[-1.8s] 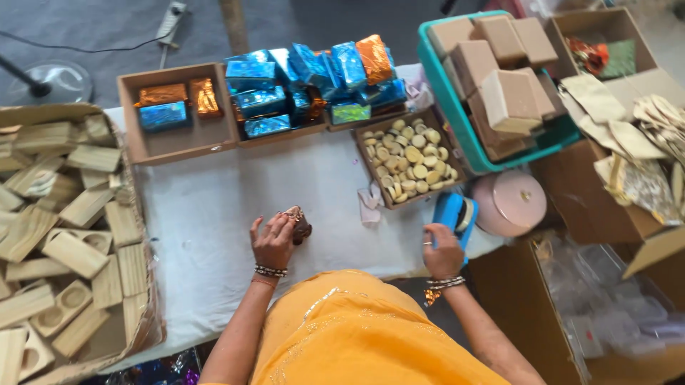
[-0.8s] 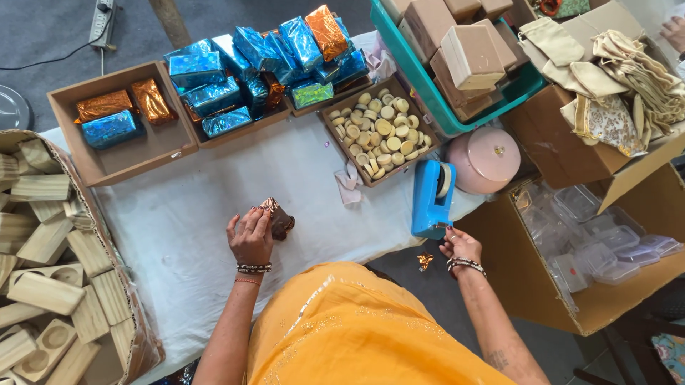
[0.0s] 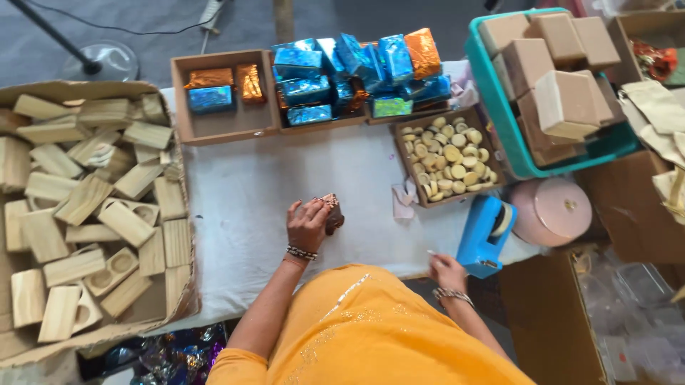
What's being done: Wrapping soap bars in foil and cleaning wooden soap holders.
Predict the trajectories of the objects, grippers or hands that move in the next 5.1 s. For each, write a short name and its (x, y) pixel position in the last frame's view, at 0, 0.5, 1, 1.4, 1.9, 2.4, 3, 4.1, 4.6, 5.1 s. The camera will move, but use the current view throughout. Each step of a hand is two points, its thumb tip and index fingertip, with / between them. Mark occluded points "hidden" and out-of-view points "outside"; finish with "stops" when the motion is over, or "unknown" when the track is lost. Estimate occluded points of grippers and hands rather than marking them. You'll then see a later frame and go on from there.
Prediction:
copper foil-wrapped bar: (332, 212) (334, 209) (335, 208) (334, 209) (332, 209) (327, 210) (327, 195) (331, 209) (326, 206) (325, 207)
strip of clear tape: (431, 253) (335, 202) hidden hidden hidden hidden hidden hidden hidden hidden
left hand: (324, 211)/(325, 206) (327, 215)/(329, 208) (331, 215)/(329, 212) (330, 214)/(326, 210) (329, 213)/(328, 200) (321, 210)/(319, 195) (309, 212)/(300, 204) (324, 213)/(324, 207) (323, 206)/(322, 200) (319, 213)/(320, 199)
right hand: (432, 258)/(431, 256) (335, 202)/(339, 206) (338, 203)/(341, 207) (336, 205)/(342, 207) (335, 208)/(341, 204) (340, 208)/(350, 198) (340, 204)/(343, 197) (339, 212)/(335, 198) (331, 212)/(325, 202) (333, 209)/(331, 202)

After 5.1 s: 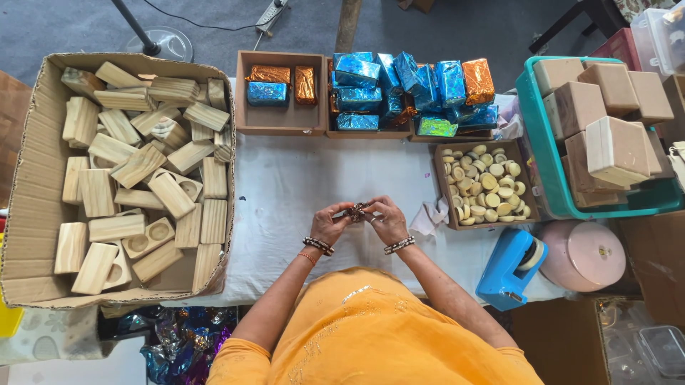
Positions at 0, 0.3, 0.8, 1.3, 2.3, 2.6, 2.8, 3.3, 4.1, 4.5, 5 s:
strip of clear tape: hidden hidden hidden hidden hidden hidden hidden hidden hidden (527, 274) (508, 297)
right hand: (365, 215)/(364, 209) (364, 213)/(367, 208) (365, 211)/(365, 207) (364, 214)/(363, 207) (366, 213)/(364, 207) (370, 218)/(361, 208) (370, 219)/(360, 209) (414, 238)/(411, 231) (519, 279)/(516, 283) (526, 278)/(524, 281) (510, 299)/(508, 303)

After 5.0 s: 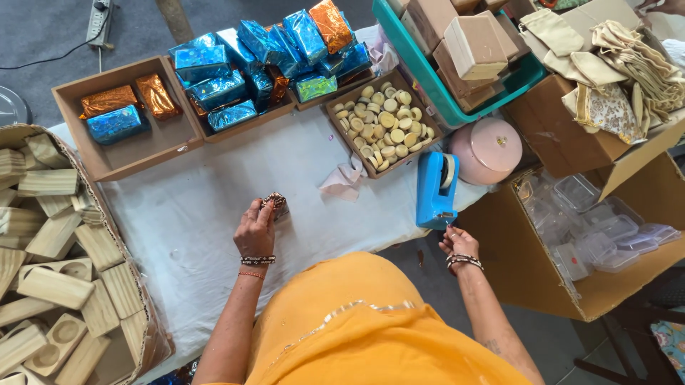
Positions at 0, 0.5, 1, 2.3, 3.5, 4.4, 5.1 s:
copper foil-wrapped bar: (276, 206) (282, 207) (288, 206) (293, 215) (278, 206) (283, 214) (233, 172)
strip of clear tape: (447, 224) (431, 235) (291, 202) hidden hidden hidden hidden
left hand: (271, 207)/(269, 205) (277, 213)/(275, 206) (282, 217)/(280, 210) (283, 226)/(283, 211) (254, 218)/(252, 209) (260, 224)/(247, 212) (217, 181)/(202, 172)
right hand: (449, 225)/(449, 229) (431, 233)/(430, 232) (292, 202)/(296, 206) (291, 215)/(304, 225) (302, 211)/(304, 199) (308, 211)/(306, 204) (305, 219)/(301, 184)

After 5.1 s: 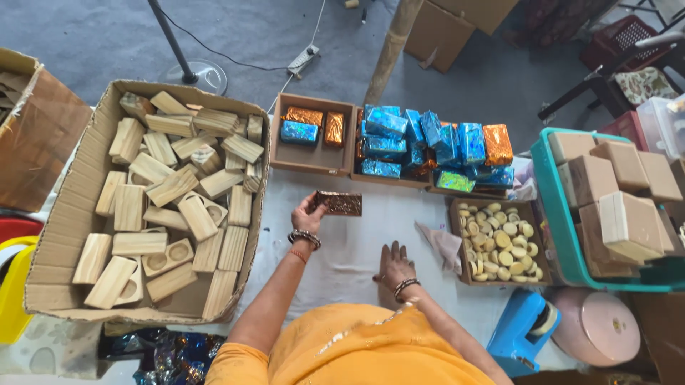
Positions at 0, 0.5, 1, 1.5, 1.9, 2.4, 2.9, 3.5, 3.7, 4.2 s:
copper foil-wrapped bar: (339, 203) (324, 147) (323, 156) stops
left hand: (326, 203)/(318, 191) (313, 142)/(305, 135) (305, 155)/(304, 156) (322, 194)/(303, 173) (318, 263)/(313, 240) (315, 288)/(312, 264) (317, 290)/(313, 264) (327, 297)/(315, 272) (332, 301)/(317, 276) (334, 301)/(318, 279)

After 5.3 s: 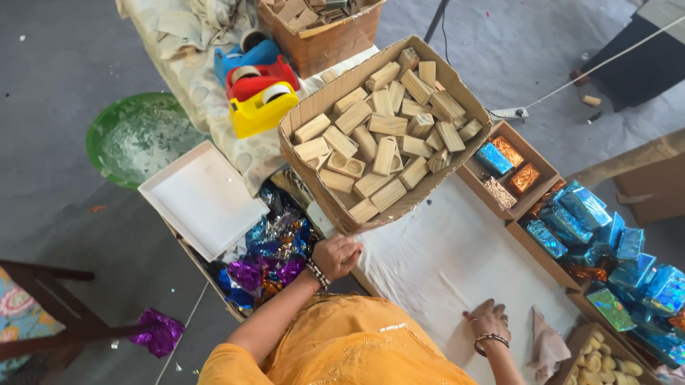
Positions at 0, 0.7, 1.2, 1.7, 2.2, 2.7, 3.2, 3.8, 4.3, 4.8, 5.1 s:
wooden soap holder with swivel lid: (363, 211) (363, 211) (363, 211) (363, 211) (338, 203) (405, 197) (439, 291) (443, 300) (472, 312) (476, 294) (467, 267)
small pale pink cloth: (548, 346) (548, 346) (548, 346) (548, 346) (548, 346) (548, 346) (548, 346) (534, 345) (457, 322) (500, 306) (471, 293)
left hand: (359, 249)/(360, 245) (360, 215)/(353, 201) (360, 207)/(346, 201) (348, 205)/(333, 209) (341, 209)/(335, 205) (387, 208)/(383, 194) (412, 295)/(424, 280) (412, 303)/(419, 277) (453, 295)/(442, 271) (451, 258)/(474, 276) (444, 237)/(469, 258)
right hand: (463, 314)/(488, 305) (455, 309)/(482, 297) (448, 307)/(476, 295) (441, 306)/(472, 295) (439, 308)/(469, 296) (442, 309)/(470, 298) (447, 315)/(466, 303) (514, 338)/(517, 335) (461, 305)/(457, 302) (503, 301)/(505, 294) (469, 287)/(469, 281)

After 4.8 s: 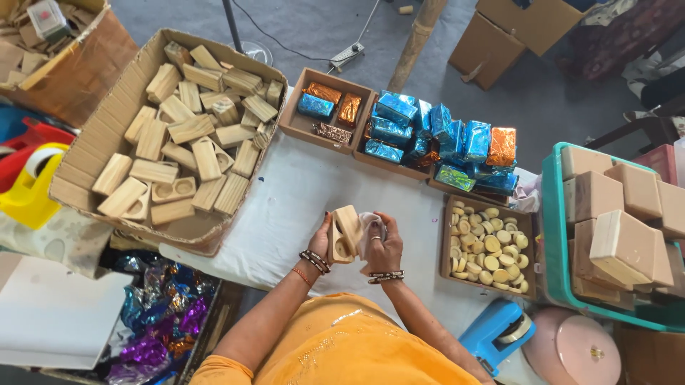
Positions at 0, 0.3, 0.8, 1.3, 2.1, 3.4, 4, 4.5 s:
wooden soap holder with swivel lid: (345, 233) (323, 216) (303, 205) (310, 196) (310, 207) (290, 204) (291, 205) hidden
small pale pink cloth: (369, 230) (343, 235) (332, 234) (338, 247) (349, 236) (353, 255) (373, 266) hidden
left hand: (327, 211)/(355, 214) (310, 197)/(341, 201) (301, 188)/(323, 188) (314, 193)/(315, 172) (299, 196)/(298, 193) (298, 202)/(310, 201) (284, 197)/(309, 206) (325, 208)/(343, 207)
right hand: (377, 223)/(376, 215) (346, 229)/(344, 223) (323, 228)/(333, 218) (330, 225)/(334, 223) (333, 235)/(346, 224) (347, 240)/(343, 233) (370, 259)/(369, 241) (316, 219)/(306, 204)

